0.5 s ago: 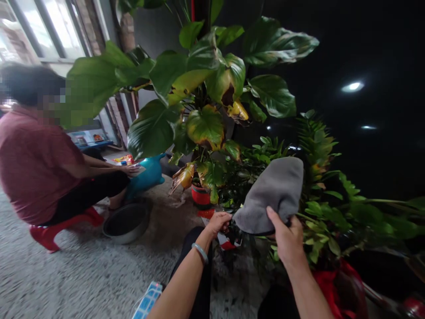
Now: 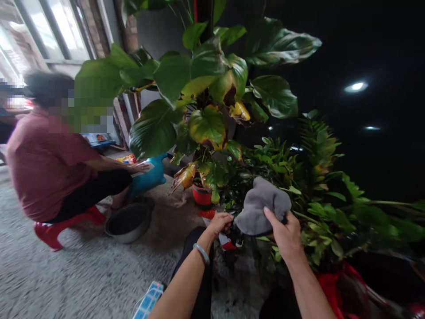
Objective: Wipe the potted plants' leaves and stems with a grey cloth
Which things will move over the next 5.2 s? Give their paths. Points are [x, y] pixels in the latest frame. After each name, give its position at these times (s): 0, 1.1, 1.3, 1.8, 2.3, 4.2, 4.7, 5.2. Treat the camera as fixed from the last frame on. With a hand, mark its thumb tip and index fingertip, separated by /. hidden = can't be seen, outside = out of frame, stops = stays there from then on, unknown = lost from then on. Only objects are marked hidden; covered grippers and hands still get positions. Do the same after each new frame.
grey cloth: [262, 207] [242, 243] [241, 247] [241, 252] [237, 254] [233, 258] [228, 252] [247, 229]
left hand: [236, 215]/[231, 221] [234, 216]/[229, 219] [233, 212]/[226, 218] [231, 208]/[228, 215] [235, 213]/[228, 219] [231, 207]/[224, 217] [232, 217]/[230, 216] [232, 212]/[228, 218]
right hand: [263, 210]/[262, 208] [247, 244]/[245, 243] [246, 247]/[243, 246] [246, 246]/[243, 242] [242, 248]/[239, 245] [238, 258]/[233, 256] [232, 250]/[232, 240] [255, 224]/[254, 217]

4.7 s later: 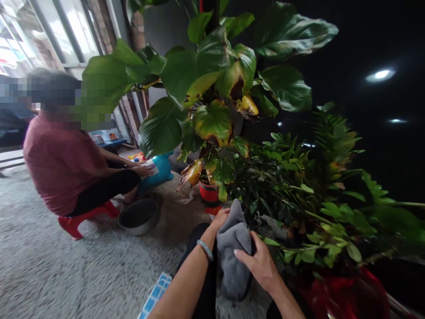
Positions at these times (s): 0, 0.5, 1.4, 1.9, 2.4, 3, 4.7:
grey cloth: [234, 249] [254, 227] [251, 254] [244, 268] [237, 258] [244, 261] [245, 243]
right hand: [239, 247]/[238, 237] [262, 223]/[262, 215] [257, 241]/[254, 237] [251, 254]/[247, 249] [245, 247]/[242, 242] [251, 248]/[249, 245] [254, 239]/[251, 236]

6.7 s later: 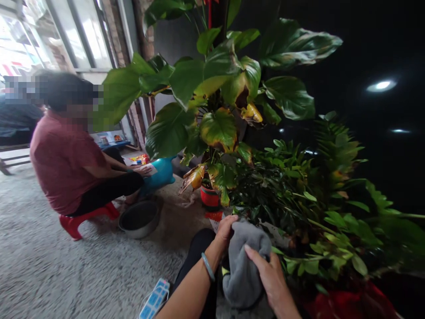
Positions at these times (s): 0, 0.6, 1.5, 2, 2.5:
grey cloth: [246, 263] [261, 242] [250, 254] [238, 261] [234, 266]
right hand: [248, 244]/[252, 246] [265, 231]/[264, 229] [256, 236]/[250, 235] [247, 241]/[244, 241] [240, 252]/[241, 252]

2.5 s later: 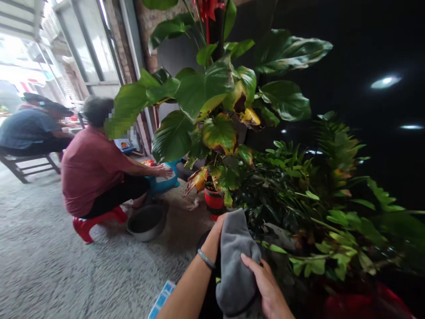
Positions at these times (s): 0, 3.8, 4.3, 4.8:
grey cloth: [238, 262] [246, 264] [242, 259] [249, 259]
right hand: [243, 249]/[244, 250] [255, 248]/[251, 248] [252, 248]/[247, 249] [260, 246]/[257, 245]

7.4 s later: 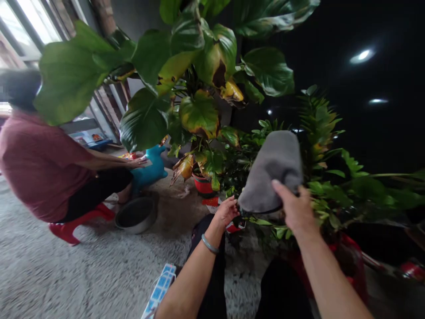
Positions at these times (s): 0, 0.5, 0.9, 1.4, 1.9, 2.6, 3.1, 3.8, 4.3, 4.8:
grey cloth: [273, 175] [262, 177] [280, 189] [290, 207] [287, 203] [291, 182] [272, 180] [236, 228] [235, 213] [232, 215]
left hand: [240, 201]/[236, 199] [240, 205]/[237, 202] [240, 205]/[237, 201] [237, 203]/[234, 202] [233, 199]/[227, 199] [232, 194]/[232, 197] [231, 198]/[226, 203] [232, 199]/[230, 205] [232, 205]/[230, 207] unknown
right hand: [273, 184]/[272, 184] [265, 184]/[264, 184] [283, 186]/[284, 184] [295, 205]/[294, 202] [291, 205]/[288, 204] [283, 198]/[282, 198] [271, 190]/[271, 189] [240, 206]/[242, 209] [235, 196]/[236, 197] [234, 203]/[238, 206]

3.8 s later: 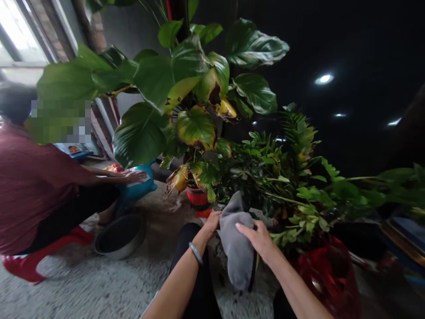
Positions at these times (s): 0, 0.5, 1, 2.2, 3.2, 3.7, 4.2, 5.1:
grey cloth: [237, 239] [236, 224] [232, 226] [239, 232] [240, 228] [259, 240] [249, 250] [241, 218]
right hand: [240, 216]/[242, 219] [234, 207]/[235, 208] [233, 214]/[237, 216] [243, 223]/[244, 225] [245, 222]/[243, 222] [265, 222]/[260, 220] [258, 223]/[260, 221] [247, 215]/[244, 211]

